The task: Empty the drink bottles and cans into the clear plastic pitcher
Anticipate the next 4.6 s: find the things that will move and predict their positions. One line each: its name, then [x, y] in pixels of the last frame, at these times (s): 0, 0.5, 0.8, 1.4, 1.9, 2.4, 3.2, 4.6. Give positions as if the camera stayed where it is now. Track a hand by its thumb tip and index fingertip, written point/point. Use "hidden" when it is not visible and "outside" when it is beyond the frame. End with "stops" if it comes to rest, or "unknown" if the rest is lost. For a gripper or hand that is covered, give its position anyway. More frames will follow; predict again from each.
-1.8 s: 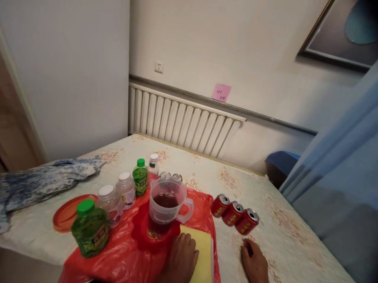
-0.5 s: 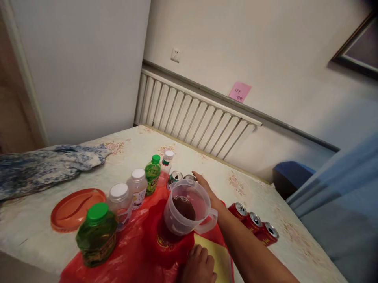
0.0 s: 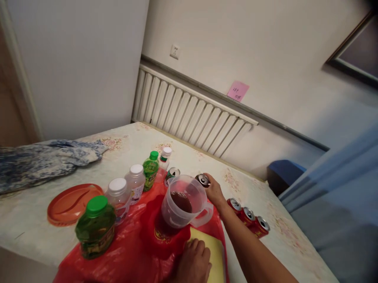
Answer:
red can with black top band: [202, 182] [228, 233] [220, 257] [214, 260] [211, 261] [210, 267] [209, 267] [186, 213]
clear plastic pitcher: [181, 206] [181, 206] [181, 206] [181, 206] [181, 206] [181, 207] [189, 200] [232, 241]
left hand: [209, 265]/[208, 258] [208, 270]/[207, 234] outside/[217, 240] outside/[214, 244] outside/[212, 245] outside/[208, 250] outside/[205, 250] [182, 235]/[181, 208]
right hand: [198, 185]/[200, 176] [236, 241]/[235, 213] [227, 277]/[225, 234] [228, 252]/[226, 257] [224, 252]/[224, 256] [214, 205]/[201, 218] [218, 192]/[222, 207] [258, 210]/[273, 233]

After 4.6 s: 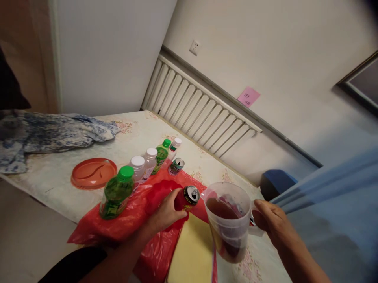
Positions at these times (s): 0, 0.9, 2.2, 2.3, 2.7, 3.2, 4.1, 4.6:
right hand: [254, 199]/[263, 219] [244, 198]/[256, 217] [243, 198]/[254, 214] stops

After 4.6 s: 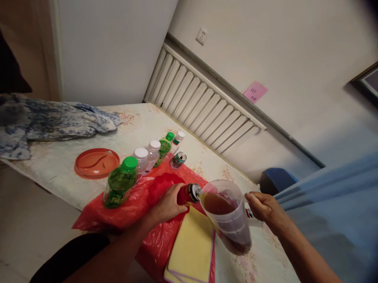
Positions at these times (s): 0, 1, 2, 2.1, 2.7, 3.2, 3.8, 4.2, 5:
red can with black top band: [189, 194] [189, 195] [189, 195] [189, 195] [188, 194] [183, 187] [172, 182] [165, 189] [201, 227]
clear plastic pitcher: [226, 215] [227, 216] [226, 216] [226, 216] [225, 216] [222, 206] [203, 184] [190, 180] [188, 180]
left hand: [184, 206]/[188, 187] [184, 207]/[187, 187] [184, 207]/[187, 187] [184, 207]/[187, 187] [183, 206]/[186, 187] [181, 199]/[181, 179] [172, 191]/[163, 173] [168, 198]/[157, 180] [196, 247]/[197, 214]
right hand: [243, 193]/[255, 210] [242, 193]/[255, 209] [242, 194]/[254, 209] [241, 193]/[254, 209] [241, 193]/[253, 209] [250, 191]/[257, 211] [231, 183]/[233, 198] [213, 181]/[213, 195] [218, 235]/[215, 215]

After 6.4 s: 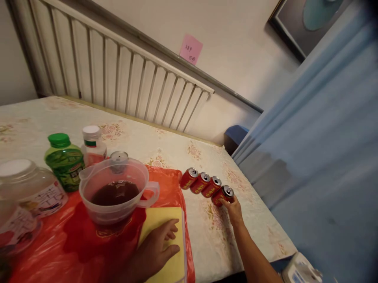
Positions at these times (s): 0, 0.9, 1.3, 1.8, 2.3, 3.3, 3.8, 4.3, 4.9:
green can: [119, 162] [119, 162] [119, 162] [119, 162] [119, 162] [118, 167] [163, 165] [178, 224] [159, 245]
right hand: [221, 198]/[226, 191] [217, 202]/[222, 197] [217, 200]/[221, 197] [216, 200]/[221, 196] [222, 208]/[226, 208] [113, 170]/[108, 159] [156, 171]/[156, 156] [181, 236]/[178, 206] [160, 262]/[158, 223]

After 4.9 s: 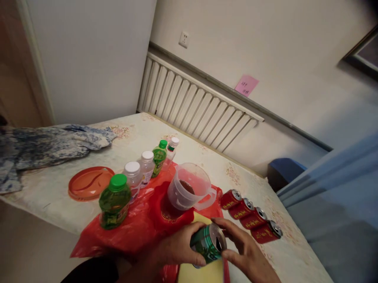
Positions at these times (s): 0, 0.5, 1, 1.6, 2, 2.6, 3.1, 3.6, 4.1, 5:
clear plastic pitcher: [186, 192] [186, 191] [186, 186] [227, 191] [236, 219] [230, 228] stops
green can: [208, 243] [205, 242] [204, 245] [190, 208] [189, 203] [189, 205] [190, 206] stops
left hand: [203, 270]/[210, 231] [200, 270]/[208, 231] [198, 275]/[205, 233] [187, 227]/[189, 198] [187, 219]/[189, 193] [187, 221]/[190, 195] [187, 222]/[191, 196] stops
right hand: [222, 250]/[217, 220] [214, 195]/[206, 199] [211, 182]/[214, 196] [260, 178]/[269, 197] [263, 198]/[269, 214] [252, 208]/[261, 221] [249, 207]/[260, 221] [247, 208]/[256, 220] stops

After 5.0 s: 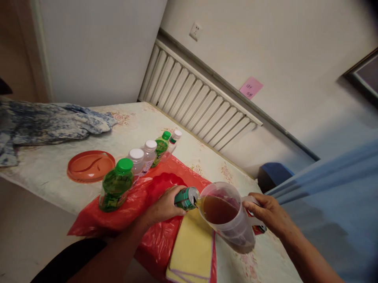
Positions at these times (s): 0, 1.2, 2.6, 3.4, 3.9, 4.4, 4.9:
clear plastic pitcher: [227, 216] [226, 217] [212, 174] [186, 175] [183, 181] stops
green can: [187, 199] [186, 200] [186, 200] [196, 232] [197, 239] [211, 256] outside
left hand: [183, 211]/[189, 190] [182, 212]/[188, 191] [182, 216]/[187, 191] [190, 258]/[199, 222] [193, 263]/[201, 226] outside/[211, 235] outside/[233, 258]
right hand: [241, 201]/[251, 212] [239, 201]/[250, 212] [239, 166]/[241, 181] [213, 169]/[214, 181] [214, 179]/[207, 184] [226, 282]/[222, 243] outside/[232, 262]

